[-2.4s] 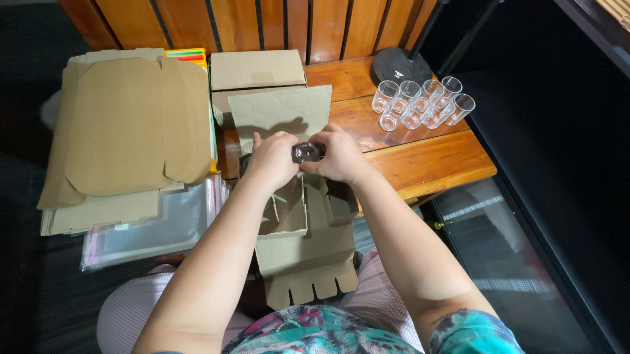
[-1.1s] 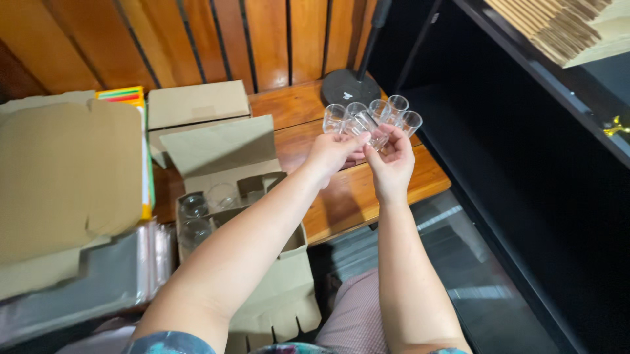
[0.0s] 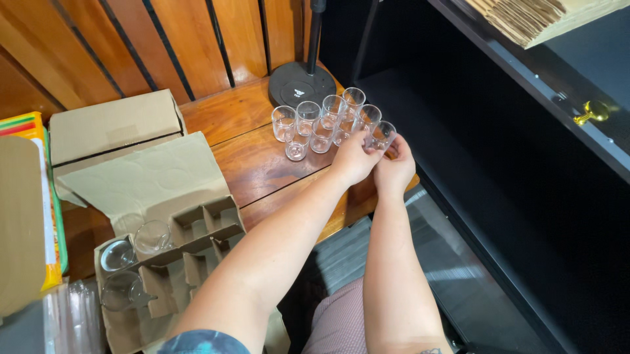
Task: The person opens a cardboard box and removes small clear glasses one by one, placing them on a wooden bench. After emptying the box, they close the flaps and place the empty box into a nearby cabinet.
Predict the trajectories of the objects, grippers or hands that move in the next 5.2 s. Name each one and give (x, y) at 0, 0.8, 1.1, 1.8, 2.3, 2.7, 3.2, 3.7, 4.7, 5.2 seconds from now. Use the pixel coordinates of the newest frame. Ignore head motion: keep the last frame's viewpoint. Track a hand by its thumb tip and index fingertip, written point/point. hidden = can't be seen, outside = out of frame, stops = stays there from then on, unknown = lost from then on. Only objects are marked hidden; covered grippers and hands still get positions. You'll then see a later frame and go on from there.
small clear glass: (154, 239) (154, 239) (154, 239) (154, 239) (151, 235) (154, 235) (155, 232) (127, 216) (328, 153) (359, 145)
left hand: (386, 152)/(375, 135) (391, 152)/(374, 139) (357, 164)/(349, 150) (137, 246)/(129, 216) (145, 251)/(141, 225) (142, 252)/(133, 225) (143, 257)/(141, 232) (130, 244)/(112, 201) (328, 164)/(317, 146) (357, 156)/(348, 142)
right hand: (365, 147)/(389, 132) (376, 150)/(399, 135) (395, 145)/(410, 126) (173, 224)/(158, 204) (166, 243)/(154, 214) (176, 243)/(163, 212) (170, 247)/(164, 218) (145, 238)/(139, 200) (321, 168)/(340, 142) (350, 156)/(375, 144)

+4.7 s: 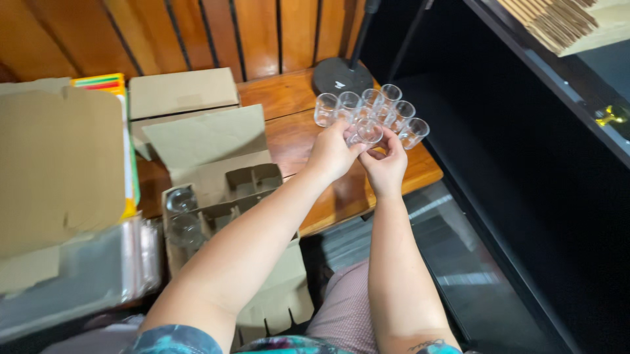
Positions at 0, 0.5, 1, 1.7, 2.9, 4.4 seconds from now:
small clear glass: (365, 135) (390, 135) stops
small clear glass: (184, 230) (184, 230) (184, 230) (184, 230) (183, 234) (198, 210)
left hand: (363, 146)/(354, 129) (386, 145)/(378, 132) (388, 145)/(379, 134) (371, 154)/(361, 140) (179, 263)/(162, 228) (196, 236)/(178, 200)
right hand: (357, 148)/(377, 126) (381, 143)/(405, 135) (385, 145)/(405, 138) (415, 149)/(422, 142) (197, 248)/(194, 220) (204, 231)/(209, 193)

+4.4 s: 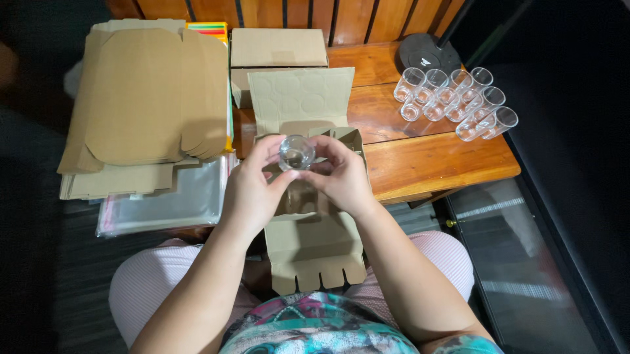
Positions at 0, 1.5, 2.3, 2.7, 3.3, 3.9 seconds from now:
small clear glass: (296, 153) (453, 126) stops
left hand: (294, 175)/(285, 139) (445, 137)/(444, 122) (446, 136)/(442, 120) (450, 135)/(444, 120) (378, 128)/(381, 113) (258, 146)/(257, 131)
right hand: (295, 174)/(306, 140) (445, 135)/(472, 130) (444, 133)/(468, 128) (445, 134)/(467, 128) (457, 134)/(463, 127) (332, 135)/(332, 129)

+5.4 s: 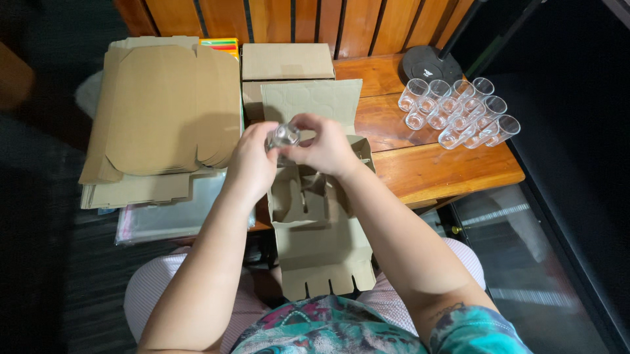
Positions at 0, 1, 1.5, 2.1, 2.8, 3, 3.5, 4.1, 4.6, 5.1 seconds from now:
small clear glass: (283, 138) (396, 125) (431, 134) (437, 129) (431, 131) stops
left hand: (271, 150)/(274, 125) (402, 139)/(383, 121) (440, 152)/(428, 136) (439, 144)/(427, 130) (469, 180)/(464, 167) unknown
right hand: (280, 151)/(290, 127) (391, 141)/(416, 120) (429, 153)/(447, 138) (435, 142)/(449, 136) (439, 151)/(456, 148) (434, 147)/(446, 148) (400, 196)/(407, 193) (365, 258)/(375, 253) (387, 282)/(365, 269) (392, 255)/(395, 258)

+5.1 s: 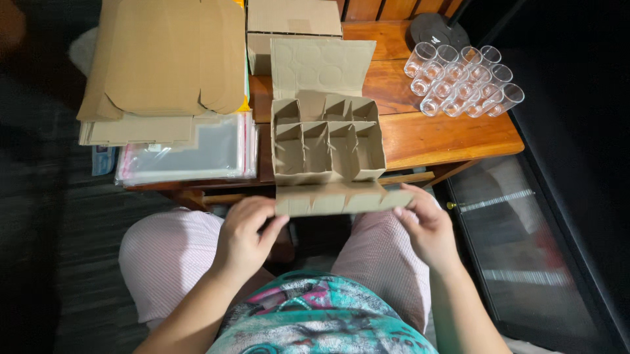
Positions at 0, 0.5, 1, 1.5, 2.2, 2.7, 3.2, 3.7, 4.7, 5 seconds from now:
cardboard box with dividers: (327, 141) (327, 141) (329, 134) (330, 136) (331, 130) (332, 131) (330, 131) (338, 129) (341, 121) (344, 121)
left hand: (289, 217)/(284, 213) (290, 156)/(288, 148) (296, 146)/(288, 150) (309, 139)/(306, 131) (343, 179)/(341, 143) (343, 173)/(334, 142) (331, 177)/(302, 127) (337, 172)/(307, 133) (346, 189)/(345, 154) (331, 178)/(345, 155)
right hand: (393, 210)/(396, 213) (378, 154)/(380, 143) (373, 139)/(376, 137) (367, 139)/(376, 142) (352, 68)/(360, 21) (364, 113)/(364, 109) (354, 142)/(355, 138) (348, 156)/(354, 134) (364, 128)/(370, 125) (362, 127)/(369, 123)

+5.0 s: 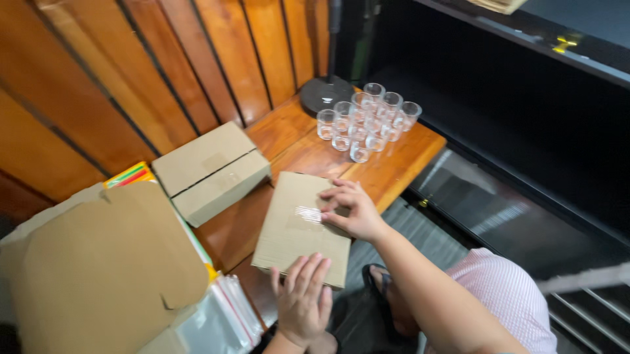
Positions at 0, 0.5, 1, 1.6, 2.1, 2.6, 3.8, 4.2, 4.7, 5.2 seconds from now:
cardboard box with dividers: (305, 226) (352, 238) (364, 233) (368, 240) (390, 230) (483, 193) (440, 45) (426, 48) (415, 56) (416, 57)
left hand: (329, 288)/(327, 260) (353, 279)/(358, 253) (338, 248)/(329, 243) (342, 271)/(322, 232) (359, 265)/(345, 231) (426, 231)/(420, 193) (397, 77)/(404, 47) (386, 72)/(387, 48) (375, 76)/(376, 61) (369, 77)/(374, 63)
right hand: (322, 219)/(325, 212) (371, 268)/(374, 234) (374, 268)/(378, 236) (381, 265)/(383, 231) (400, 261)/(404, 232) (466, 241)/(480, 220) (436, 99)/(434, 88) (428, 88)/(420, 87) (420, 92)/(412, 92) (418, 93)/(412, 91)

